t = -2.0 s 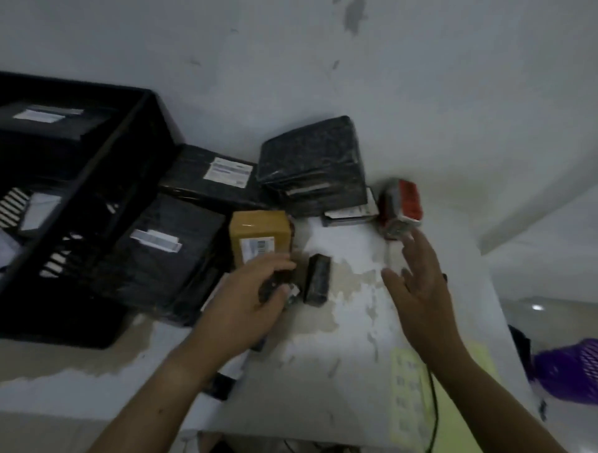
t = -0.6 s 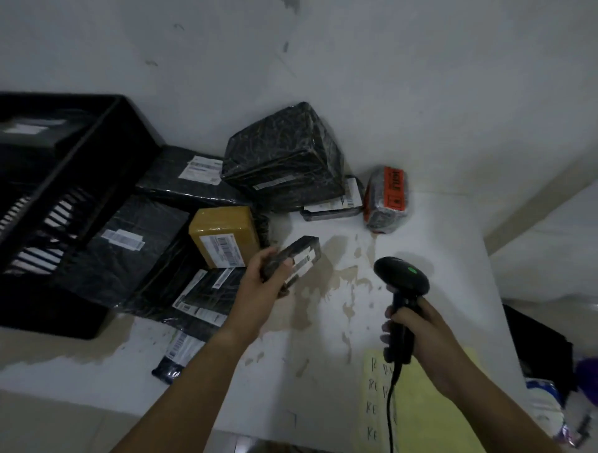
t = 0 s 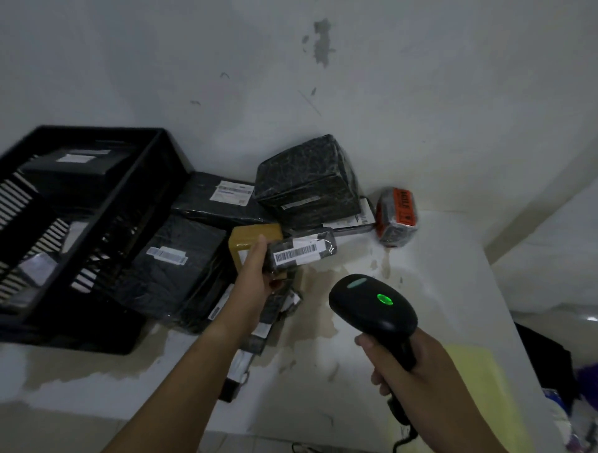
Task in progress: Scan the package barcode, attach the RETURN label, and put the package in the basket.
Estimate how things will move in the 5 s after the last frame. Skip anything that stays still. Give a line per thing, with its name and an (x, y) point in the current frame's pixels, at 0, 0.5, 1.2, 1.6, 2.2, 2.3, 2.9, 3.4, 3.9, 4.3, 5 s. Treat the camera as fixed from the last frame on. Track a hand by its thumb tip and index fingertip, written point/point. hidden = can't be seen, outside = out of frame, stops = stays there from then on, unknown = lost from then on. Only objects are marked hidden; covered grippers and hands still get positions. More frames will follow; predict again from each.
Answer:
small black wrapped package: (301, 250) (306, 259) (303, 264) (332, 300) (344, 323) stops
black barcode scanner: (385, 332) (373, 361) (389, 354) (413, 294) (401, 288) (398, 288) (403, 293) stops
blank yellow sheet: (481, 392) (481, 392) (481, 392) (481, 392) (481, 392) (481, 392) (481, 392) (499, 385) (502, 348) (508, 337) (493, 330)
yellow sheet of RETURN labels: (417, 404) (417, 404) (417, 404) (417, 404) (417, 404) (417, 404) (417, 404) (431, 392) (462, 406) (456, 402) (454, 400)
left hand: (261, 238)/(289, 242) (273, 255)/(282, 254) (268, 249)/(291, 256) (325, 296)/(323, 296) (332, 333)/(326, 317) (332, 333)/(325, 312) (405, 392)/(417, 359) outside/(423, 410) outside/(417, 422) outside/(418, 417) outside/(416, 406)
right hand: (359, 342)/(363, 345) (359, 376)/(340, 356) (358, 359)/(357, 345) (397, 297)/(406, 290) (384, 285)/(407, 285) (382, 287)/(405, 286) (495, 362)/(495, 350) (479, 410)/(487, 372) (489, 382)/(486, 350) (478, 388)/(477, 363) (473, 374)/(475, 352)

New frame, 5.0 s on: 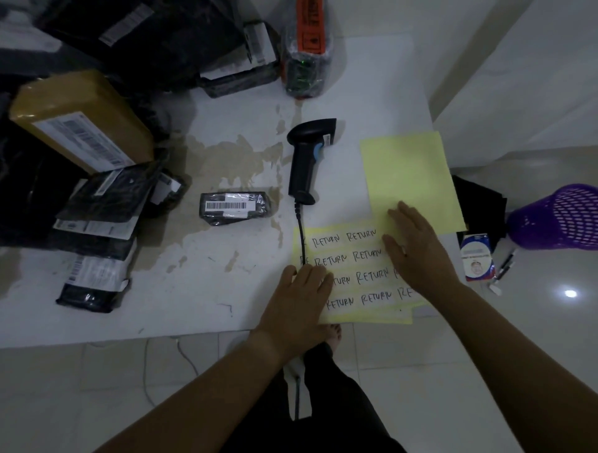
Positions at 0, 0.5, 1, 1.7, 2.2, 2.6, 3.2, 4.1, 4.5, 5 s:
blank yellow sheet: (411, 185) (419, 189) (347, 192) stops
yellow sheet of RETURN labels: (363, 267) (386, 270) (420, 222) (374, 240) stops
white RETURN label: (327, 241) (331, 247) (358, 184) (325, 227) stops
left hand: (331, 326)/(323, 279) (313, 293)/(327, 285) (327, 237)/(358, 215) (336, 296)/(334, 264) (333, 296)/(334, 258) (336, 294)/(333, 259) (336, 294)/(334, 259) (337, 295)/(332, 263) (335, 297)/(314, 237) (341, 294)/(307, 224)
right hand: (386, 237)/(394, 213) (430, 239)/(428, 216) (392, 294)/(384, 267) (359, 235)/(355, 222) (344, 228)/(339, 213) (343, 226)/(337, 215) (343, 226)/(339, 219) (341, 225)/(340, 219) (341, 225)/(340, 217) (340, 216)/(341, 218)

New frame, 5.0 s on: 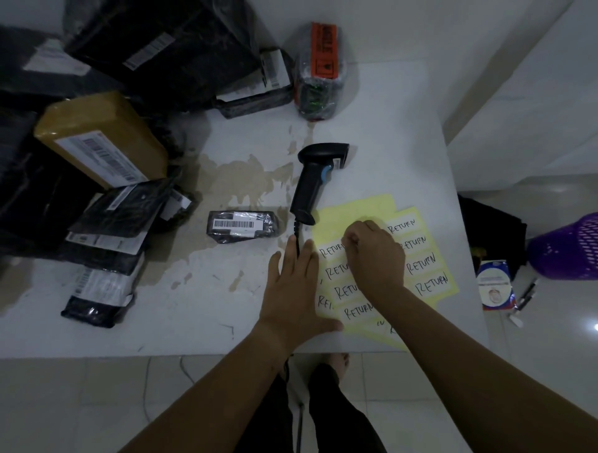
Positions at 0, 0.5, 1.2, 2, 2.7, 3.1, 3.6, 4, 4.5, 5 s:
small black wrapped package: (243, 225) (243, 225) (243, 225) (250, 222) (248, 239) (249, 241) (251, 241) (251, 241) (252, 237) (246, 211)
yellow sheet of RETURN labels: (385, 264) (385, 263) (385, 265) (398, 266) stops
white RETURN label: (333, 249) (333, 250) (331, 252) (302, 207) (243, 235) (243, 240) (248, 245) (249, 242) (248, 240) (241, 214)
left hand: (347, 321)/(314, 245) (346, 319)/(314, 245) (346, 318)/(314, 244) (219, 230)/(223, 213) (215, 224)/(228, 223) (220, 224)/(229, 221) (232, 238)/(232, 226) (228, 234)/(230, 228) (230, 242)/(228, 218) (178, 222)/(195, 195)
right hand: (348, 238)/(349, 241) (351, 237)/(353, 236) (345, 239)/(345, 242) (314, 215)/(314, 217) (248, 229)/(255, 230) (247, 234)/(253, 232) (251, 237)/(266, 224) (260, 259)/(255, 234) (251, 236)/(271, 214) (264, 235)/(265, 189)

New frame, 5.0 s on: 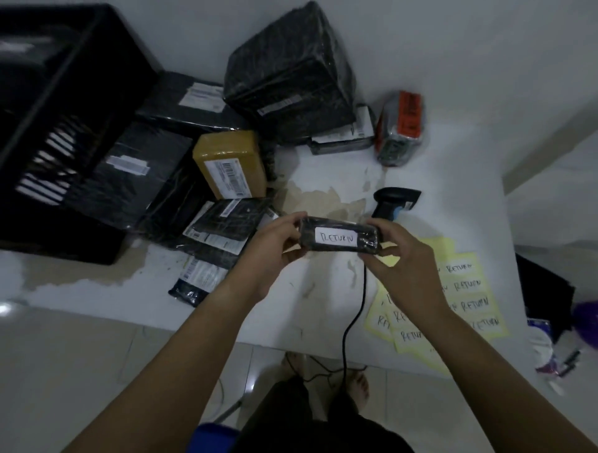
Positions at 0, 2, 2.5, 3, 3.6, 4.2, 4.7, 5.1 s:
small black wrapped package: (339, 235) (22, 187) (22, 187) hidden hidden hidden hidden hidden
black barcode scanner: (393, 203) (393, 203) (393, 203) (386, 215) (378, 197) (292, 211) (286, 228) (283, 241)
yellow-brown box with barcode: (230, 165) (230, 165) (230, 165) (235, 168) (243, 140) (274, 154) (268, 160) (265, 161)
white RETURN label: (335, 237) (23, 187) (23, 187) hidden hidden hidden hidden hidden
right hand: (360, 257)/(367, 222) outside (229, 152)/(241, 116) (362, 226)/(396, 222) (351, 190)/(347, 206) (225, 212)/(270, 198) (224, 232)/(257, 216) (214, 254)/(253, 229)

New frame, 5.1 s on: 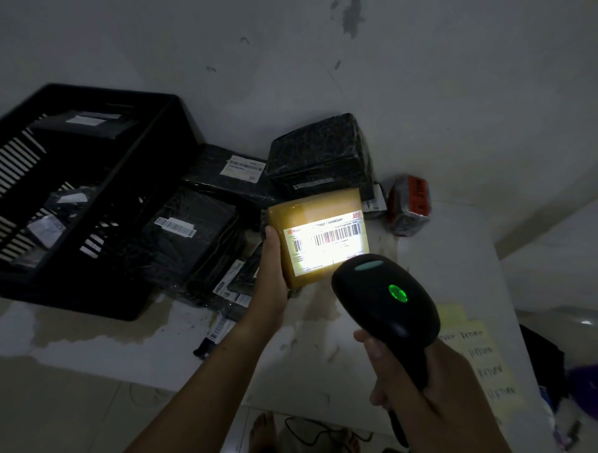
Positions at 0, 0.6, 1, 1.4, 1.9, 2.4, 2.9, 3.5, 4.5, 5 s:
black barcode scanner: (397, 327) (388, 322) (388, 312) (391, 307) (385, 307) (384, 305) (386, 305) (391, 307) (366, 286) (364, 282)
yellow-brown box with barcode: (318, 237) (316, 236) (318, 233) (315, 232) (312, 230) (311, 231) (311, 230) (304, 225) (313, 225) (314, 223)
left hand: (274, 228)/(299, 225) (272, 229)/(303, 225) (272, 226)/(303, 222) (270, 225)/(302, 220) (268, 222)/(296, 217) (268, 223)/(300, 220) (268, 223)/(298, 218) (262, 214)/(287, 211) (267, 218)/(288, 209) (269, 215)/(289, 207)
right hand: (399, 349)/(358, 312) (352, 338)/(343, 334) (373, 342)/(356, 319) (393, 326)/(356, 299) (392, 326)/(350, 294) (394, 323)/(350, 297) (393, 325)/(350, 297) (376, 339)/(356, 290) (380, 310)/(341, 279) (356, 306)/(340, 279)

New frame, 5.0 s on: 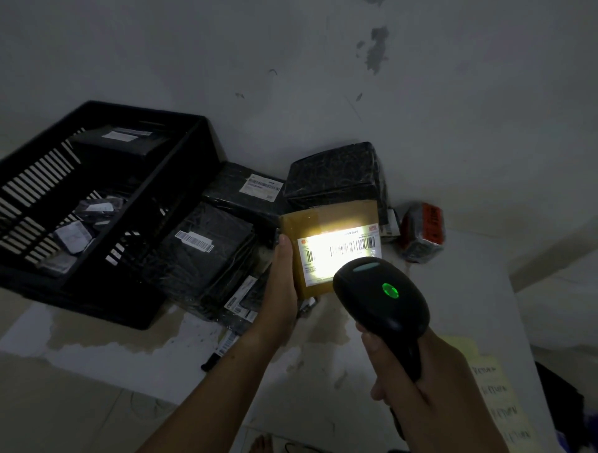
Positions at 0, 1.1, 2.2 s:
black barcode scanner: (391, 323) (427, 315) (436, 333)
yellow-brown box with barcode: (331, 248) (325, 241) (315, 245)
right hand: (378, 343)/(359, 310) (395, 306)/(378, 318) (401, 320)/(383, 331)

